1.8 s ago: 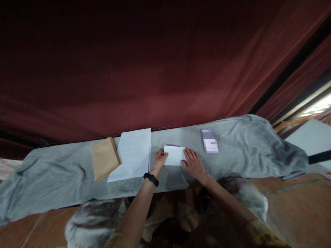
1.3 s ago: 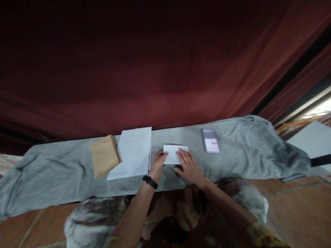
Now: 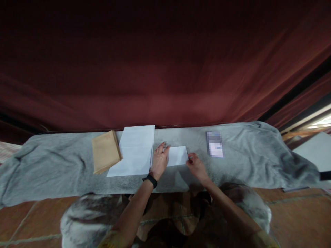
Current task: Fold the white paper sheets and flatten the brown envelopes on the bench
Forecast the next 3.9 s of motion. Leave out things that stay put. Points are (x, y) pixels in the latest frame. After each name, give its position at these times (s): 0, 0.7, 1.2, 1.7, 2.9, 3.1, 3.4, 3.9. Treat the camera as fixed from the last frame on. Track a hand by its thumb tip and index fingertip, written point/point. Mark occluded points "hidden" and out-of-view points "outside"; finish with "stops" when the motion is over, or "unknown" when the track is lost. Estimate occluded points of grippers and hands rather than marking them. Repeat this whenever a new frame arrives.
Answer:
folded white paper: (175, 156) (174, 155) (172, 157) (172, 156) (171, 159) stops
brown envelope: (106, 151) (106, 151) (106, 151) (106, 151) (99, 154) (95, 154) (139, 149) (146, 161)
left hand: (166, 155)/(171, 147) (177, 163)/(180, 153) (172, 164)/(168, 153) (170, 165)/(166, 154) (92, 164)/(87, 166) (95, 162)/(90, 165) (146, 165)/(143, 163) unknown
right hand: (189, 161)/(187, 157) (179, 162)/(175, 155) (177, 162)/(179, 151) (173, 162)/(171, 153) (170, 164)/(172, 152) (170, 164)/(171, 153) (160, 160)/(162, 154) (160, 173)/(160, 167)

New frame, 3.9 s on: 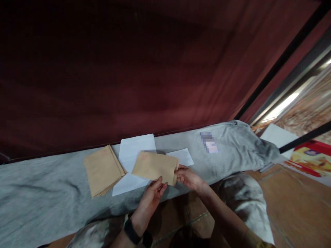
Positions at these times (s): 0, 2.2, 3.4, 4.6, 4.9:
brown envelope: (156, 167) (164, 175) (151, 173) (159, 169) (160, 169)
right hand: (174, 174)/(171, 170) (188, 164)/(183, 168) (192, 157)/(191, 158) (177, 165)/(179, 171) (180, 166)/(179, 166)

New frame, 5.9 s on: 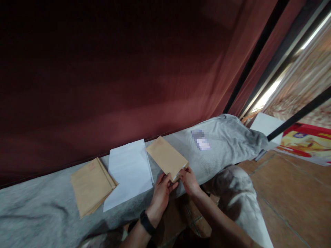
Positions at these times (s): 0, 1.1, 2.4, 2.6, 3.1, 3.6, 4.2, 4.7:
left hand: (171, 174)/(168, 173) (169, 176)/(162, 166) (174, 158)/(175, 149) (174, 163)/(176, 154) (179, 189)/(181, 175) (182, 195)/(180, 176) (182, 197)/(180, 177) (177, 191)/(177, 178)
right hand: (178, 169)/(178, 165) (184, 171)/(183, 169) (177, 173)/(171, 165) (179, 174)/(172, 167) (169, 163)/(165, 155) (166, 164)/(161, 157) (165, 161)/(160, 153) (182, 180)/(176, 170)

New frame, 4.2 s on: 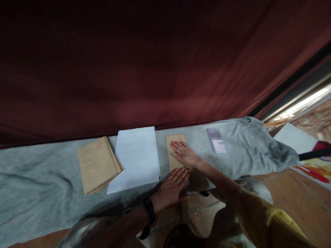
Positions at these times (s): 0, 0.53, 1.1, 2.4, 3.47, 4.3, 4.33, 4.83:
brown envelope: (178, 154) (179, 156) (179, 155) (179, 156) (179, 155) (179, 154) (179, 154) (187, 145)
left hand: (189, 198)/(189, 177) (184, 190)/(186, 176) (174, 180)/(180, 177) (184, 189)/(181, 172) (188, 151)/(185, 142) (175, 172)/(171, 156) (175, 171)/(170, 155) (181, 166)/(178, 157)
right hand: (174, 155)/(170, 146) (191, 180)/(186, 168) (193, 174)/(187, 169) (187, 185)/(185, 172) (185, 185)/(182, 173) (184, 181)/(183, 171) (184, 181)/(183, 171) (192, 165)/(188, 166)

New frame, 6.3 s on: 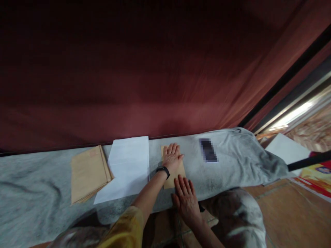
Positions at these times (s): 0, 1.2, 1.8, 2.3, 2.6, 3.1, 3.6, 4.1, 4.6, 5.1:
left hand: (183, 156)/(180, 147) (178, 206)/(181, 189) (178, 206)/(181, 187) (179, 204)/(181, 187) (178, 185)/(180, 172) (183, 157)/(180, 147) (178, 184)/(182, 173) (177, 211)/(178, 189) (178, 211)/(178, 189) (179, 212)/(176, 188)
right hand: (174, 195)/(175, 180) (172, 165)/(172, 156) (172, 157)/(176, 148) (180, 189)/(177, 176) (181, 196)/(178, 182) (181, 195)/(178, 181) (181, 195)/(179, 181) (179, 187)/(177, 178) (173, 167)/(175, 157) (174, 176)/(174, 165)

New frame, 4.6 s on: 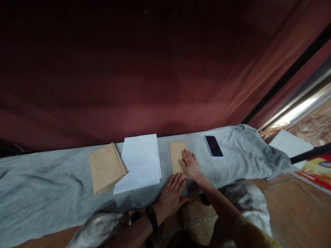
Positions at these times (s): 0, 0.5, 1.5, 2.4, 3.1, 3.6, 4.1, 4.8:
brown envelope: (179, 159) (180, 159) hidden (201, 152) stops
flat white paper sheet: (141, 162) (141, 162) (141, 162) (141, 162) (141, 162) (141, 162) (140, 166) (161, 170)
left hand: (188, 200)/(187, 180) (190, 201)/(186, 180) (185, 194)/(188, 180) (183, 194)/(187, 181) (184, 195)/(188, 181) (165, 174)/(159, 163) (156, 180)/(155, 170) (178, 183)/(178, 183)
right hand: (181, 161)/(183, 153) (182, 169)/(182, 160) unknown

